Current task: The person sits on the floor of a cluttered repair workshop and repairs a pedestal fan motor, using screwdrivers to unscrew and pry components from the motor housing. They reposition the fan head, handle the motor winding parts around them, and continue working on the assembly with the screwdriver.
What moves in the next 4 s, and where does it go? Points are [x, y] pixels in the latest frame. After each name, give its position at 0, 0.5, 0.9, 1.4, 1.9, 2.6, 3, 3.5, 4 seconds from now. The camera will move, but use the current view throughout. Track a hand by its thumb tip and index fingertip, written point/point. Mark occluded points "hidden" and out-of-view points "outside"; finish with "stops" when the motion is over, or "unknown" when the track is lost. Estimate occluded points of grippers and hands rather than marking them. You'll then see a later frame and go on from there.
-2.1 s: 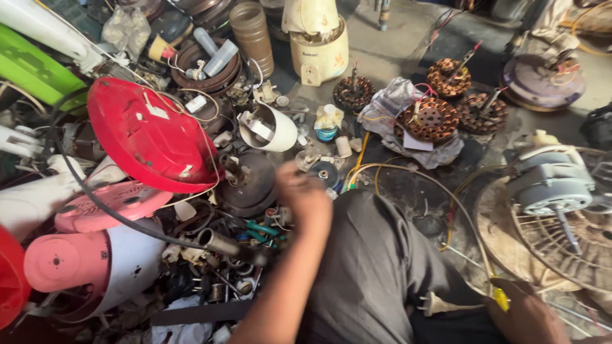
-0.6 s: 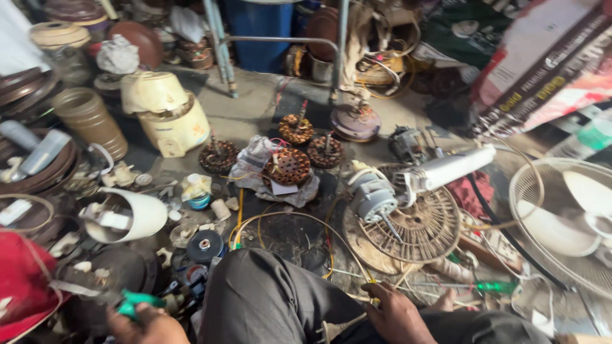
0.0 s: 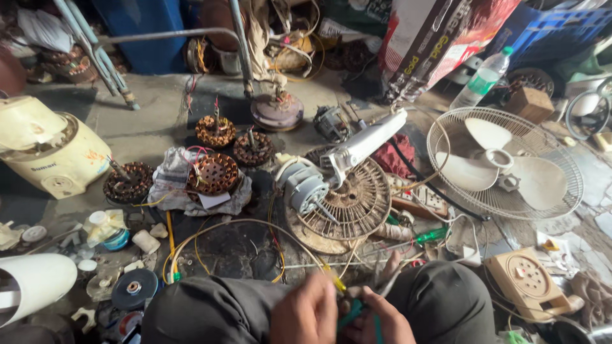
green-handled scissors: [358, 310] [388, 303] [362, 210] [351, 201] [355, 196] [354, 196] [351, 210] [355, 196] [354, 196]
fan motor with white arm and cord: [340, 162] [348, 166] [355, 165] [357, 163] [359, 160] stops
left hand: [329, 290]/[326, 275] [339, 224]/[343, 225] [341, 223]/[344, 224] [340, 224]/[345, 225] [343, 221]/[342, 224] stops
right hand: [367, 291]/[349, 295] [379, 326]/[375, 293] [365, 215]/[360, 196] [355, 205]/[355, 195] [354, 206]/[360, 194] [348, 205]/[352, 192] [354, 206]/[355, 197] [349, 201]/[353, 192] [348, 196]/[353, 190]

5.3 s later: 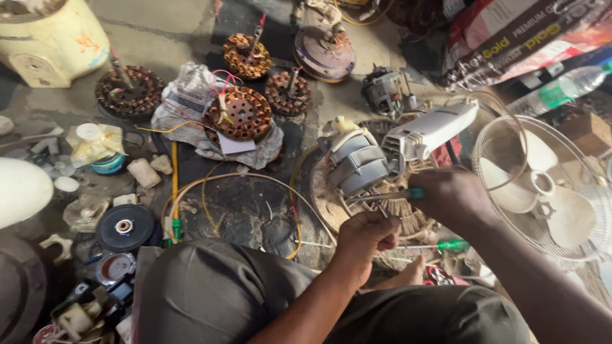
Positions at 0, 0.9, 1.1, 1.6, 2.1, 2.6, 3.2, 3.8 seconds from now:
green-handled scissors: [398, 195] [395, 203] [397, 202] [400, 198] [401, 199] [393, 207] [415, 243] [392, 212]
fan motor with white arm and cord: [402, 145] [402, 149] [402, 146] [403, 147] [404, 147] [403, 149] [412, 153] [409, 151]
left hand: [394, 222]/[391, 227] [394, 224]/[387, 229] [394, 223]/[388, 227] [393, 224]/[387, 226] [392, 227]/[386, 229] [390, 228]/[385, 229] [380, 226]/[380, 216] [388, 229]/[389, 220]
right hand: [410, 190]/[414, 185] [406, 200]/[410, 192] [404, 202]/[408, 194] [406, 200]/[407, 192] [403, 201]/[405, 191] [408, 201]/[412, 195] [409, 270]/[420, 257] [425, 228]/[407, 197]

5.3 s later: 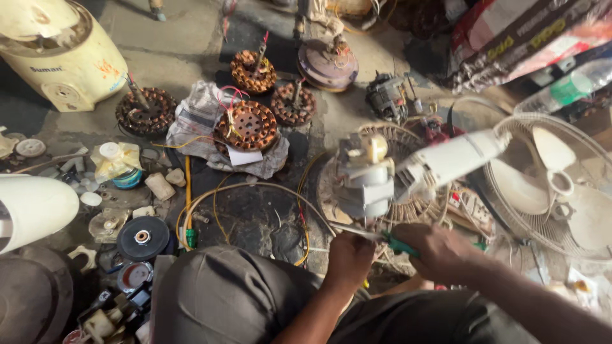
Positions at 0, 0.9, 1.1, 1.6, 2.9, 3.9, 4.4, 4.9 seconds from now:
green-handled scissors: [381, 238] [350, 266] [349, 266] [373, 293] hidden hidden hidden hidden
fan motor with white arm and cord: [416, 174] [363, 239] [363, 239] [363, 239] [363, 239] [523, 177] outside outside
left hand: [377, 241]/[379, 232] [329, 271]/[325, 261] [174, 314]/[184, 313] outside [342, 225]/[325, 201] [371, 193]/[348, 170] [360, 185]/[366, 129] [340, 182]/[330, 131]
right hand: [412, 251]/[394, 234] [358, 310]/[342, 279] [353, 322]/[335, 290] [380, 333]/[369, 315] [343, 294]/[338, 274] [427, 171]/[412, 171] [473, 174]/[460, 152] [471, 174]/[455, 150]

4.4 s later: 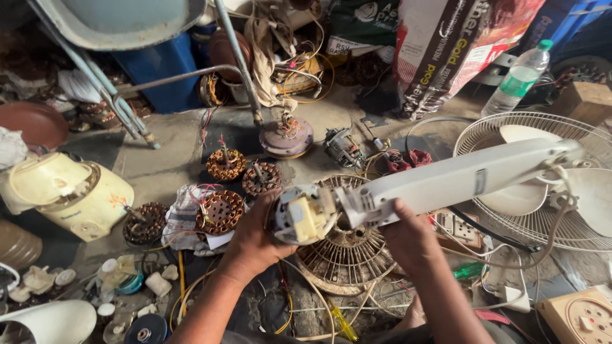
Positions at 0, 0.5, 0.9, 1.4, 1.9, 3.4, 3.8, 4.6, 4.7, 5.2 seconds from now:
fan motor with white arm and cord: [392, 199] [374, 186] [432, 184] [432, 208] [432, 244] [411, 296] [382, 333] [345, 335] [346, 337] [340, 328]
yellow-handled screwdriver: [340, 320] [340, 320] [340, 320] [340, 320] [340, 320] hidden [417, 261] [366, 241] [371, 244] [365, 239]
left hand: [299, 241]/[283, 193] [288, 242]/[266, 200] [324, 247]/[307, 209] [322, 238]/[298, 195] [360, 224]/[351, 194] [328, 227]/[352, 200] [351, 245]/[346, 212] [362, 229]/[342, 212] stops
right hand: [399, 201]/[394, 182] [389, 204]/[384, 182] [423, 198]/[421, 182] [429, 192]/[422, 179] [436, 212]/[420, 205] unknown

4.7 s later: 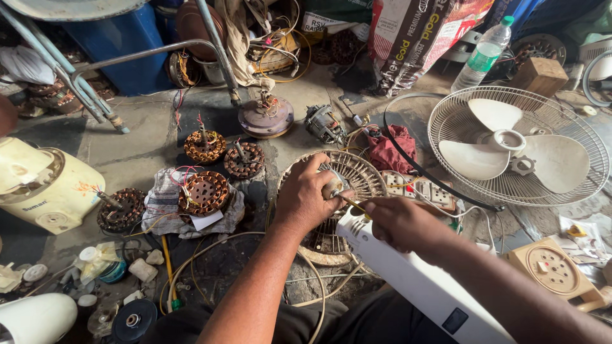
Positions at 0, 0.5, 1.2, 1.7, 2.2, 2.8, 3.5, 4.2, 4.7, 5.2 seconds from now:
yellow-handled screwdriver: [361, 209] [357, 205] [355, 206] [356, 206] [358, 208] [367, 214] [366, 212] [370, 220] [351, 201] [358, 208]
right hand: [366, 210]/[365, 222] [362, 203]/[369, 226] [355, 211]/[350, 200] [353, 217]/[351, 206] [360, 210]/[351, 205] [365, 212]/[358, 210] [363, 204]/[367, 221] [363, 210]/[357, 210] [362, 220]/[356, 198] [364, 216]/[352, 207]

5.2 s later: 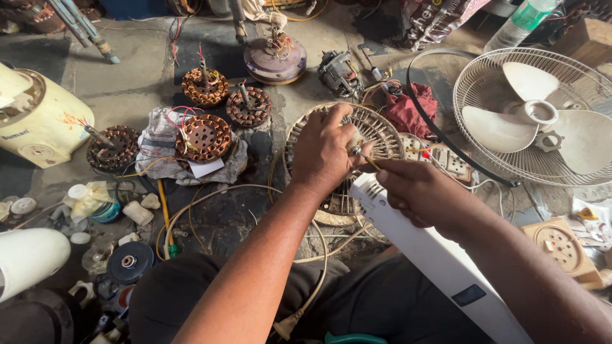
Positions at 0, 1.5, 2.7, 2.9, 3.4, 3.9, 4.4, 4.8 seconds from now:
fan motor with white arm and cord: [387, 222] [383, 213] [388, 213] [389, 212] [389, 211] [392, 209] [391, 211] [394, 204]
yellow-handled screwdriver: [376, 168] [378, 166] [380, 170] [385, 170] [379, 167] [409, 168] [388, 155] [387, 140]
left hand: [370, 145]/[349, 135] [369, 150]/[350, 136] [368, 163]/[357, 119] [355, 162]/[360, 137] [351, 150]/[358, 142] [354, 154]/[359, 142] [339, 157]/[333, 157] [346, 154]/[338, 149]
right hand: [382, 178]/[369, 167] [390, 187]/[388, 167] [390, 174]/[380, 169] [385, 181]/[382, 168] [389, 179]/[384, 169] [399, 173]/[401, 157] [368, 167]/[373, 141] [370, 150]/[376, 137]

